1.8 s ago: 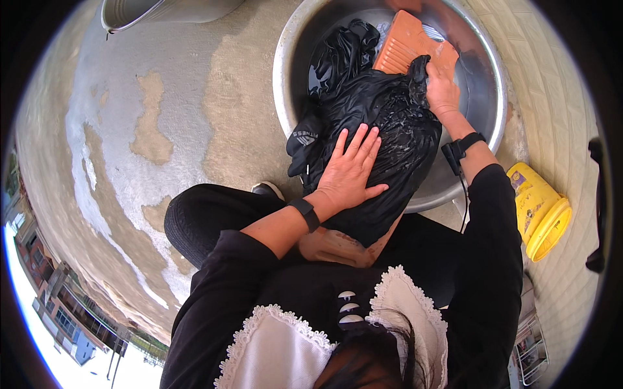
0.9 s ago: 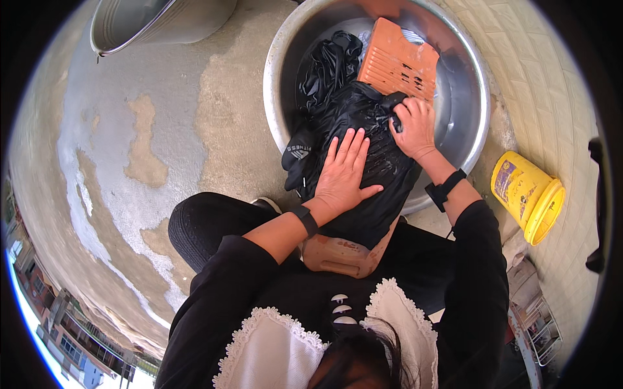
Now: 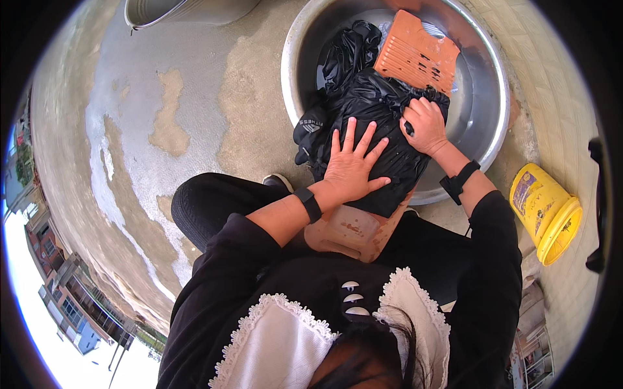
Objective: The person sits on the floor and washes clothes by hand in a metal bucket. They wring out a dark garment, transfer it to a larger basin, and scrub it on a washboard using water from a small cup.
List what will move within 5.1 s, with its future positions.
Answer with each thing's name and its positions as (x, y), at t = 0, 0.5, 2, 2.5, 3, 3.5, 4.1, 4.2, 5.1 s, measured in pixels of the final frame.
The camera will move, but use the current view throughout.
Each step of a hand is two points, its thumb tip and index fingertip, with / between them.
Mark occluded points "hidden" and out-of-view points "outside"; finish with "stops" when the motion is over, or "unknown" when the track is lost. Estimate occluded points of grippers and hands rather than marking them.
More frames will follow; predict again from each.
black garment: (368, 126) (377, 124) (369, 118) (371, 118) (369, 119) (371, 125) (369, 136) (371, 142) (381, 123)
left hand: (386, 182)/(384, 140) (363, 193)/(379, 165) (379, 201)/(397, 186) (382, 205)/(399, 184) (382, 203)/(399, 185) (389, 196)/(395, 178) (319, 104)/(316, 100) (326, 121)/(323, 114) (395, 207)/(387, 205)
right hand: (402, 119)/(409, 120) (444, 116)/(447, 103) (401, 72)/(410, 76) (420, 76)/(426, 76) (411, 83)/(419, 82) (467, 102)/(472, 96) (408, 101)/(419, 105) (455, 107)/(460, 114) (369, 66)/(369, 64)

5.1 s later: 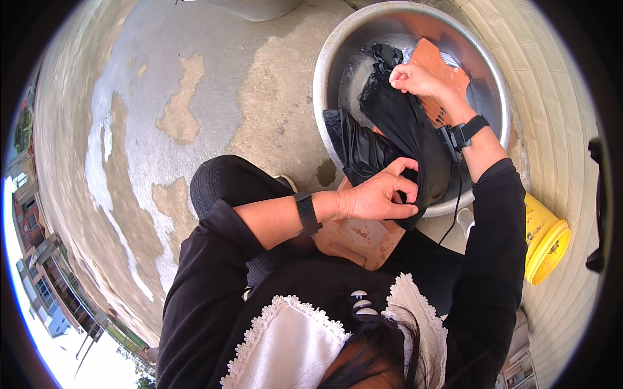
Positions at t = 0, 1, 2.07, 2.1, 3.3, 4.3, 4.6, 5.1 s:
black garment: (399, 136) (394, 156) (421, 133) (419, 133) (409, 137) (416, 140) (419, 139) (422, 134)
small white cup: (465, 222) (465, 222) (465, 222) (465, 222) (471, 219) (518, 97) (537, 88) (493, 214)
left hand: (410, 212)/(403, 209) (399, 264)/(390, 249) (392, 146)/(384, 130) (390, 147)/(384, 129) (361, 147)/(352, 134) (374, 150)/(367, 134) (376, 150)/(366, 134) (393, 155)/(363, 137)
right hand: (390, 84)/(391, 83) (419, 52)/(411, 58) (443, 124)/(453, 126) (437, 136)/(448, 138) (472, 227)/(465, 230) (501, 123)/(518, 131) (519, 111)/(533, 121) (490, 225)/(479, 230)

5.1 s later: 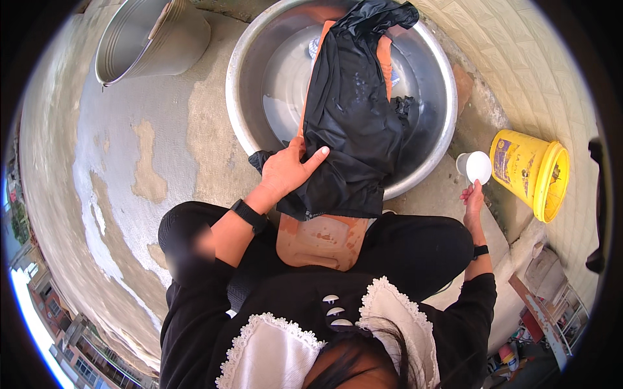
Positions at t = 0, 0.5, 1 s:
small white cup: (474, 166) (446, 189) (446, 189)
left hand: (326, 150)/(299, 143) (328, 168)/(297, 147) (326, 159)/(299, 129)
right hand: (476, 179)/(467, 189) (453, 202)/(444, 209) (412, 53)/(402, 26)

